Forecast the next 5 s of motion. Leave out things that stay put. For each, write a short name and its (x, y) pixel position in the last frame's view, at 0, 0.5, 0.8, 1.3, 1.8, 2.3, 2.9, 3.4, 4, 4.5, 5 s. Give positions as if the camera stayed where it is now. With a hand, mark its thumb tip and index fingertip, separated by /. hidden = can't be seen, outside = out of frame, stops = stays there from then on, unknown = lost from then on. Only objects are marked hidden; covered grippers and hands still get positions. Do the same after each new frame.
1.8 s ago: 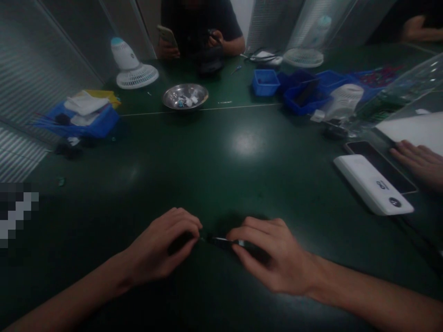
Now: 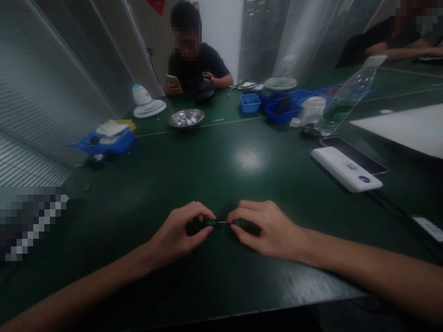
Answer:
small screwdriver with dark handle: (235, 222) (229, 230) (237, 223) (237, 225) (236, 220) (239, 219) stops
small black plastic casing: (212, 224) (212, 229) (217, 229) (212, 231) (219, 231) (160, 175) (144, 173) stops
tiny green circuit board: (211, 223) (212, 230) (215, 230) (213, 229) (203, 233) hidden hidden hidden hidden hidden hidden
left hand: (209, 228)/(215, 222) (214, 234)/(218, 230) (213, 237)/(222, 228) (211, 235)/(217, 231) (213, 239)/(221, 230) (157, 178)/(159, 172) (132, 179)/(132, 178) (120, 188)/(126, 182) (121, 187)/(122, 184) (130, 171)/(129, 165) (141, 173)/(141, 168)
right hand: (236, 228)/(230, 225) (228, 237)/(222, 231) (235, 229)/(229, 226) (239, 232)/(233, 230) (235, 226)/(230, 224) stops

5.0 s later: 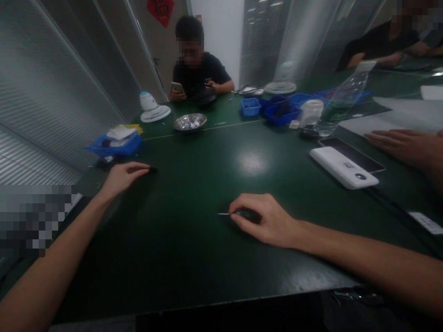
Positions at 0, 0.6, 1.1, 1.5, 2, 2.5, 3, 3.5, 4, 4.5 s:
small black plastic casing: (152, 170) (152, 170) (152, 170) (152, 170) (152, 170) (152, 170) (152, 170) (143, 171) (159, 177) (212, 221)
left hand: (148, 172)/(148, 168) (150, 169)/(152, 167) (150, 169)/(152, 166) (149, 170)/(153, 168) (152, 176)/(152, 173) (152, 169)/(150, 170) (152, 172)/(151, 169) (145, 171)/(142, 168) (161, 181)/(158, 178) (213, 226)/(215, 221)

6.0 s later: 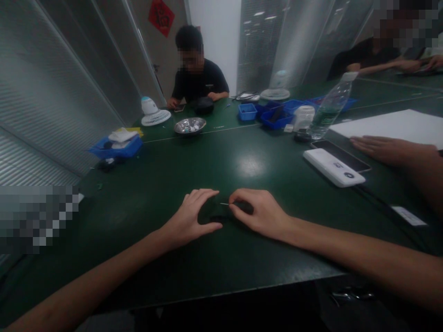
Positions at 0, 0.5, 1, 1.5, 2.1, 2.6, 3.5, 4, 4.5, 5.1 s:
small screwdriver with dark handle: (238, 205) (240, 204) (239, 205) (239, 206) (240, 207) (239, 207) (235, 210) (232, 213) (231, 216) (233, 216)
small black plastic casing: (216, 219) (186, 186) (142, 173) (142, 173) (142, 173) (142, 173) (139, 172) (210, 216) (212, 220) (216, 222)
left hand: (220, 226)/(220, 194) (184, 191)/(191, 184) (136, 171)/(138, 172) (130, 175)/(128, 175) (134, 171)/(131, 167) (140, 171)/(137, 168) (143, 175)/(137, 172) (208, 219)/(208, 214) (211, 222)/(214, 218) (214, 228)/(218, 218)
right hand: (233, 207)/(231, 206) (235, 207)/(233, 206) (235, 208)/(233, 207) (234, 209)/(233, 207) (235, 209)/(232, 207) (234, 210)/(232, 208) (230, 214)/(228, 212) (230, 218)/(227, 215) (229, 221)/(225, 219) (230, 221)/(226, 220)

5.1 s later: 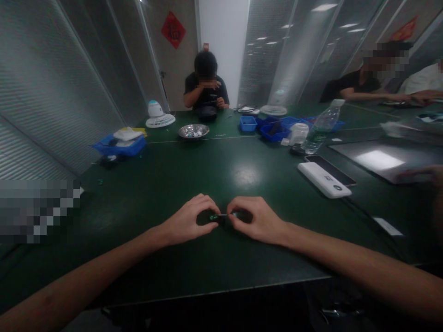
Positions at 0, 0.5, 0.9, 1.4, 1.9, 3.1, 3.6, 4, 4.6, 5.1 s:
small black plastic casing: (219, 219) (220, 216) (185, 189) (148, 171) stops
left hand: (217, 226)/(221, 217) (217, 225)/(221, 218) (181, 190)/(186, 188) (142, 178)/(139, 172) (138, 173)/(134, 172) (139, 166)/(139, 164) (138, 166)/(139, 165) (140, 169)/(140, 166) (147, 169)/(145, 167) (148, 170)/(146, 168)

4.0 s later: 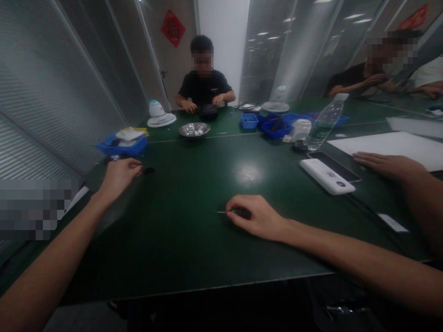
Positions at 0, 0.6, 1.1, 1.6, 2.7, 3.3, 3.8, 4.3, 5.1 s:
small black plastic casing: (148, 171) (148, 171) (148, 171) (148, 171) (156, 169) (212, 206) (215, 210) (218, 215) (217, 215)
left hand: (142, 168)/(142, 165) (149, 168)/(147, 166) (150, 169)/(148, 167) (150, 170)/(149, 169) (157, 172)/(157, 171) (208, 210)/(209, 208) (212, 213)/(215, 209) (215, 217)/(217, 213) (216, 219)/(222, 208)

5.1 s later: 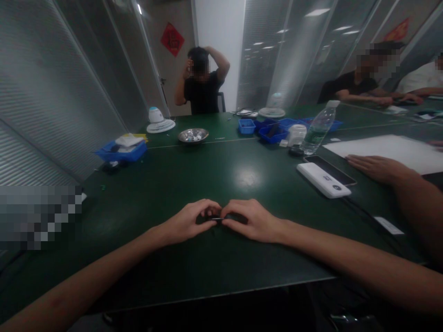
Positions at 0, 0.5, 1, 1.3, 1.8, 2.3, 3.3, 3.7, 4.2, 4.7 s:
small screwdriver with dark handle: (230, 218) (237, 207) (237, 210) (237, 210) stops
small black plastic casing: (217, 220) hidden hidden hidden hidden (151, 178) stops
left hand: (215, 225)/(221, 213) (209, 241)/(226, 241) (160, 187)/(173, 183) (149, 185)/(160, 179) (160, 182)/(162, 181) (143, 168)/(145, 162) (146, 174)/(143, 170) (149, 175)/(147, 172) (150, 179)/(149, 175) (150, 177)/(149, 175)
right hand: (226, 225)/(222, 220) (233, 210)/(230, 209) (233, 213)/(230, 211) (233, 214)/(230, 211) (233, 214)/(230, 212) stops

